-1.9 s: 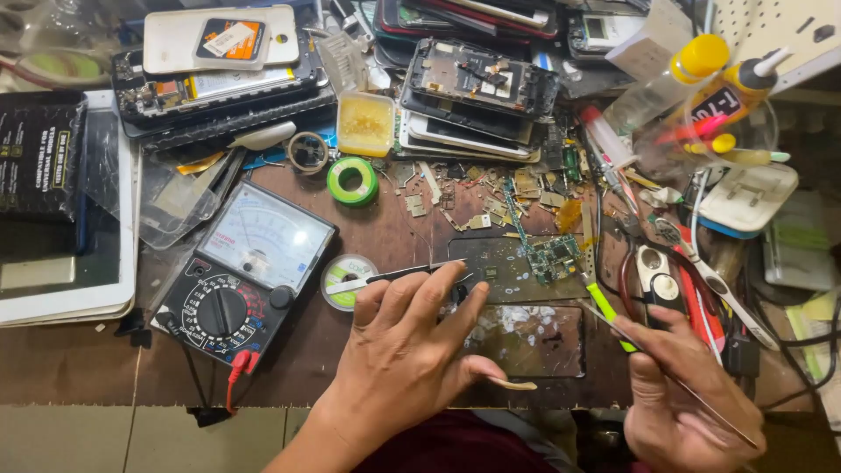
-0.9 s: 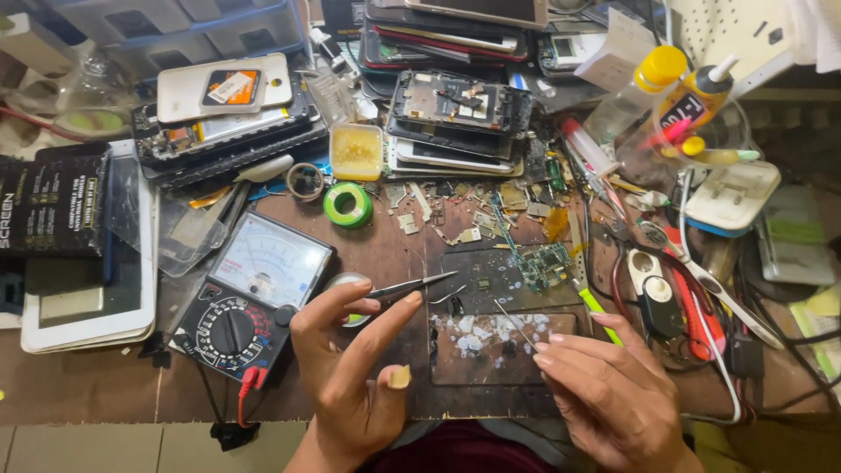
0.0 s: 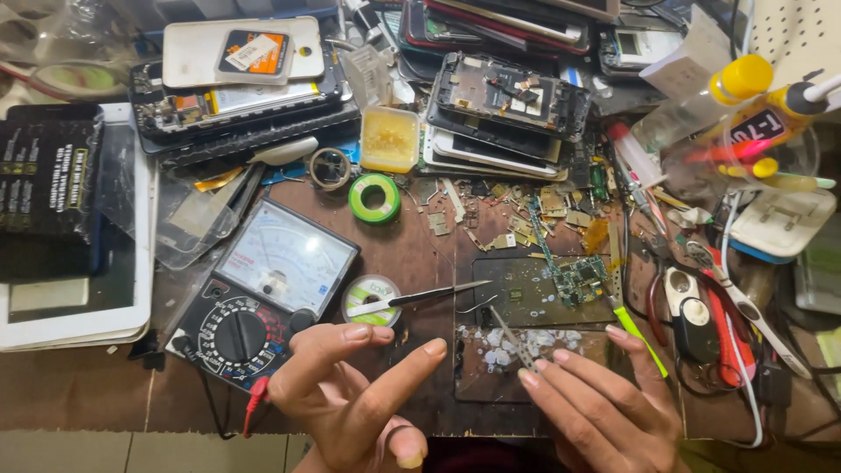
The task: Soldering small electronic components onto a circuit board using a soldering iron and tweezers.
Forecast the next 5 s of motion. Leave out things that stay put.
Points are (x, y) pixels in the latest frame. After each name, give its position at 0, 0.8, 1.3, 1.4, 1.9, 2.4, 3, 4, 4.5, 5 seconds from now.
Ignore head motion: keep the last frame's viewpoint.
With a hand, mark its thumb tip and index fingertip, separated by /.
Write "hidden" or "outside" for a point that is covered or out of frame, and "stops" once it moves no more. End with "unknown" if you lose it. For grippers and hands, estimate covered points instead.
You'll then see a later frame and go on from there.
perforated metal tweezers: (523, 353) (551, 339) (553, 336) (562, 334) (580, 325) (586, 336) (586, 336) (586, 336) (586, 336) (572, 330)
plain pointed steel tweezers: (418, 297) (418, 297) (418, 297) (418, 297) (418, 297) (418, 297) (418, 297) (418, 297) (432, 276) (394, 275)
left hand: (401, 458)/(434, 346) (465, 426)/(474, 335) (466, 428)/(476, 335) (465, 426)/(476, 335) (481, 405)/(476, 325) (482, 401)/(475, 326) (390, 382)/(387, 336) (443, 315)/(481, 313) (444, 308)/(465, 297) (439, 301)/(463, 289)
right hand: (545, 405)/(524, 376) (585, 395)/(553, 357) (587, 394)/(560, 356) (596, 388)/(575, 356) (584, 375)/(591, 339) (758, 361)/(777, 350) (723, 339)/(723, 332) (686, 351)/(689, 346) (689, 351)/(688, 348) (581, 352)/(600, 340)

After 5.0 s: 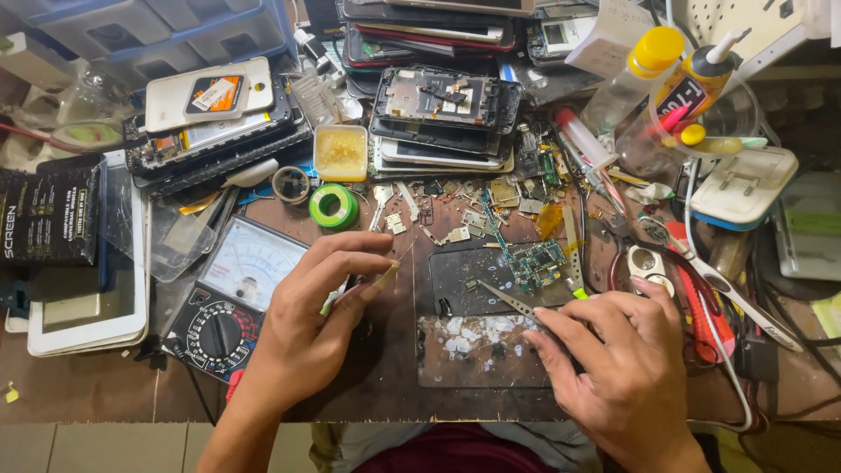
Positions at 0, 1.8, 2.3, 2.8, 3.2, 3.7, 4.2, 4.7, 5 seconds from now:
perforated metal tweezers: (526, 310) (558, 297) stops
orange soldering iron: hidden hidden hidden hidden (598, 380) (563, 369) (566, 371) (544, 354) (541, 354)
left hand: (370, 286)/(390, 272) (439, 317)/(444, 315) (427, 305)/(451, 302) (430, 297)/(448, 298) (441, 295)/(441, 298) (439, 286)/(439, 294) (438, 285)/(433, 295) stops
right hand: (528, 329)/(543, 315) outside unknown

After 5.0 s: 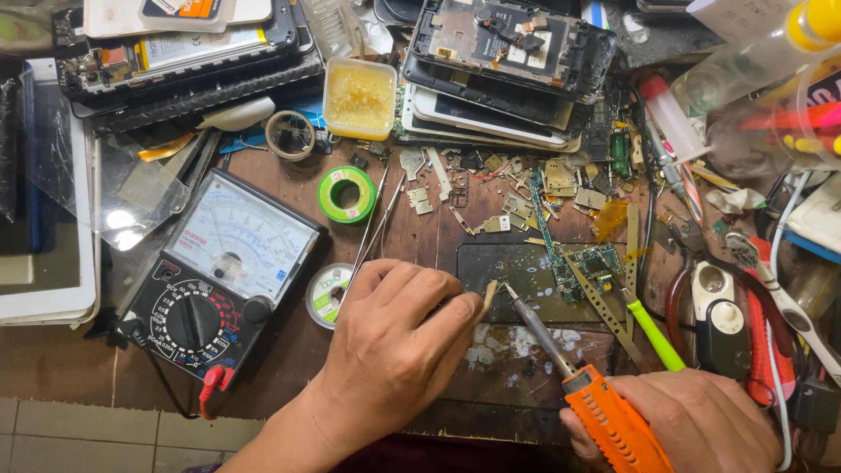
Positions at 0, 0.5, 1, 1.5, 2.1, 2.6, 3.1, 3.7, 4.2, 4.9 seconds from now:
right hand: (567, 394)/(594, 384) (558, 396)/(593, 384) (556, 398)/(598, 383) (556, 396)/(597, 385) (556, 393)/(597, 385) (554, 399)/(597, 384) (553, 402)/(597, 385) (552, 401)/(597, 383) (558, 397)/(599, 387) (577, 415)/(593, 390)

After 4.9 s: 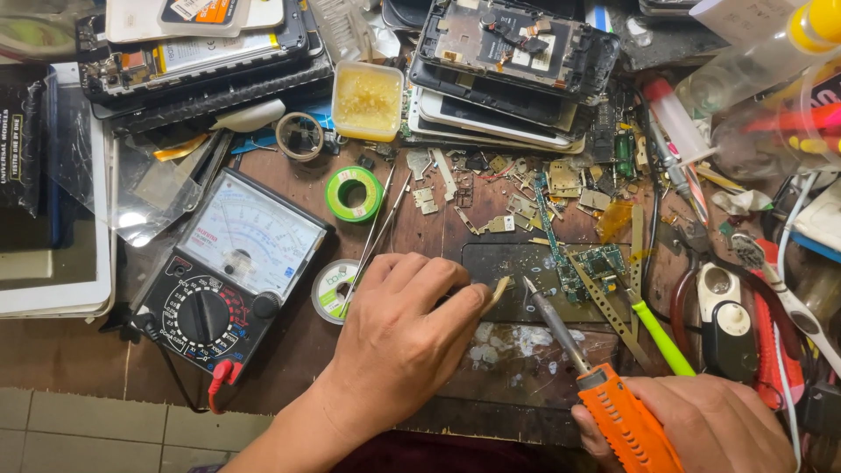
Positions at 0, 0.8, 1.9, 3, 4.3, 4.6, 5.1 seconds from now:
thin piece of solder wire: hidden hidden hidden (411, 253) (430, 267) stops
left hand: (484, 290)/(475, 301) (484, 295)/(474, 303) (471, 288)/(484, 296) (455, 294)/(481, 296) (467, 304)/(490, 286) stops
right hand: (580, 412)/(597, 387) (559, 400)/(601, 387) (559, 396)/(606, 385) (557, 397)/(600, 381) (564, 392)/(609, 382) stops

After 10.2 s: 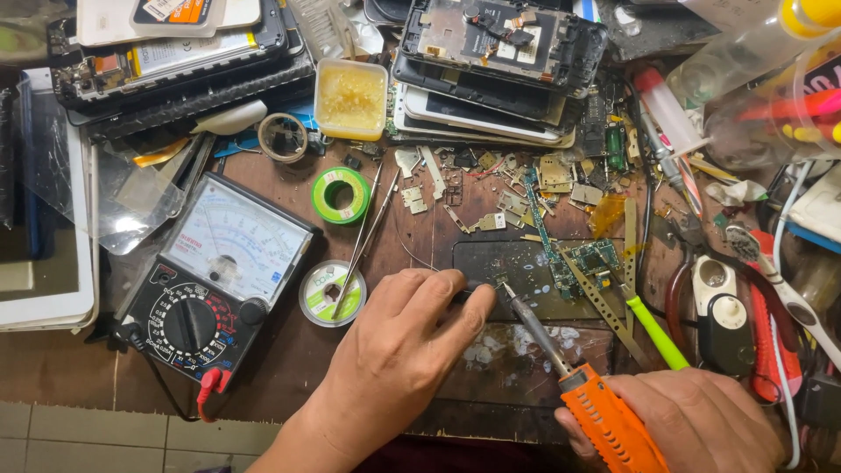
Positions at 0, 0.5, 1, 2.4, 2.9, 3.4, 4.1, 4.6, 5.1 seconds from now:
orange soldering iron: (585, 389) (588, 388) (582, 389) (580, 386) (574, 387) (583, 387) (585, 389) (604, 392) (650, 396)
left hand: (454, 307)/(485, 288) (454, 305)/(484, 288) (452, 305)/(483, 287) (450, 296)/(474, 277) (453, 295)/(475, 274) (450, 293)/(474, 275) (448, 293)/(477, 276) (447, 293)/(476, 266) (465, 308)/(464, 270)
right hand: (558, 396)/(601, 384) (561, 395)/(598, 384) (558, 395)/(597, 380) (550, 394)/(599, 378) (545, 397)/(595, 378) (552, 394)/(597, 379) (553, 397)/(599, 382) (574, 398)/(620, 385) (623, 414)/(676, 391)

